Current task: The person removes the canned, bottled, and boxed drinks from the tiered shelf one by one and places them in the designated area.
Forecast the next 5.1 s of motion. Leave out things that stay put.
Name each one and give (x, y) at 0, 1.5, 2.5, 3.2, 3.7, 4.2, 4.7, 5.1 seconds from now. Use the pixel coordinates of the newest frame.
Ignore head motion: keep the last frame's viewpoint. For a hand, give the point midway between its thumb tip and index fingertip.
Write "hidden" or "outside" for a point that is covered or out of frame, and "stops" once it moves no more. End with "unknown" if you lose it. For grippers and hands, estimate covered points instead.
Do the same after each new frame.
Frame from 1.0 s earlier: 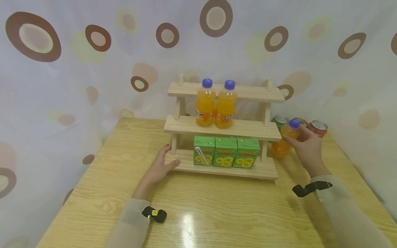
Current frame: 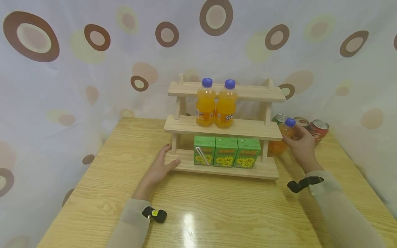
orange soda bottle with blue cap: (226, 105) (226, 105) (226, 105) (226, 105) (226, 105) (227, 105) (229, 107) (243, 111)
right hand: (287, 128) (291, 138) (260, 122) (245, 112) (237, 105) (230, 99) (231, 100) (244, 105)

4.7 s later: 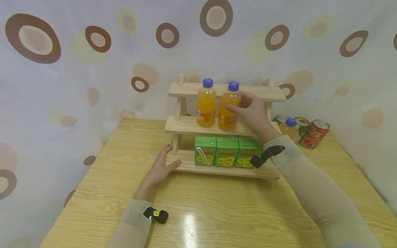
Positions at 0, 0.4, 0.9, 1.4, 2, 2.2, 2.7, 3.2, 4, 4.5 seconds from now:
orange soda bottle with blue cap: (230, 107) (244, 111) (263, 117) (282, 125) (302, 143) (305, 144) (302, 144) stops
right hand: (231, 100) (244, 105) (264, 112) (283, 118) (303, 136) (305, 138) (303, 137) (303, 135) (312, 142) (306, 143)

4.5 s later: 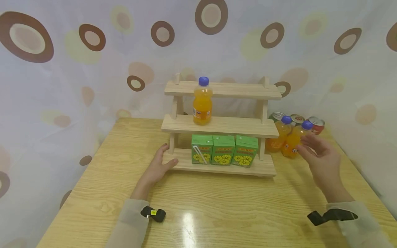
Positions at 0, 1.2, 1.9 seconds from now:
right hand: (302, 140) (237, 111) (213, 94)

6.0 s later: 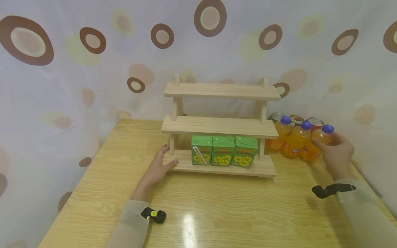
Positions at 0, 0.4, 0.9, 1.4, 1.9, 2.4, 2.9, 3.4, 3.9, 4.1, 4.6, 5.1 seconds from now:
green drink carton: (244, 152) (244, 152) (244, 152) (244, 152) (244, 152) (244, 152) (245, 152) (247, 152) (265, 155) (273, 156) (290, 153) (286, 155)
right hand: (320, 134) (318, 132) (331, 140) (323, 146) (293, 147) (265, 147) (253, 143) (254, 143) (273, 145) (281, 145) (299, 144) (294, 146)

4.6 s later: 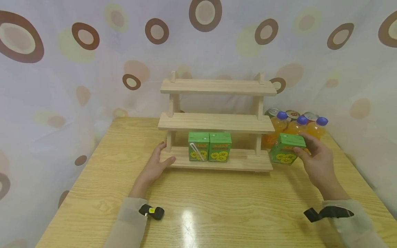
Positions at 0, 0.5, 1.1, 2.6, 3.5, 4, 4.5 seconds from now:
green drink carton: (220, 147) (220, 147) (220, 147) (220, 147) (220, 147) (232, 151) (257, 158)
right hand: (295, 140) (290, 141) (288, 143) (264, 145) (229, 139) (239, 142) (266, 149)

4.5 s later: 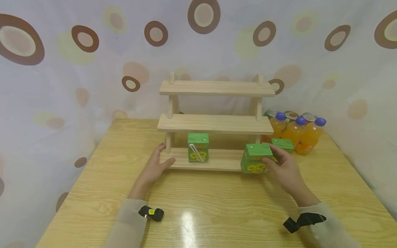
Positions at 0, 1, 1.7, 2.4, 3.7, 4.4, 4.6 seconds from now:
green drink carton: (256, 158) (306, 160) (299, 156) stops
green drink carton with straw: (198, 148) (198, 148) (198, 148) (198, 148) (199, 148) (232, 156) (249, 160)
right hand: (265, 149) (314, 154) (306, 149) (317, 149) (206, 139) (240, 146) (258, 149)

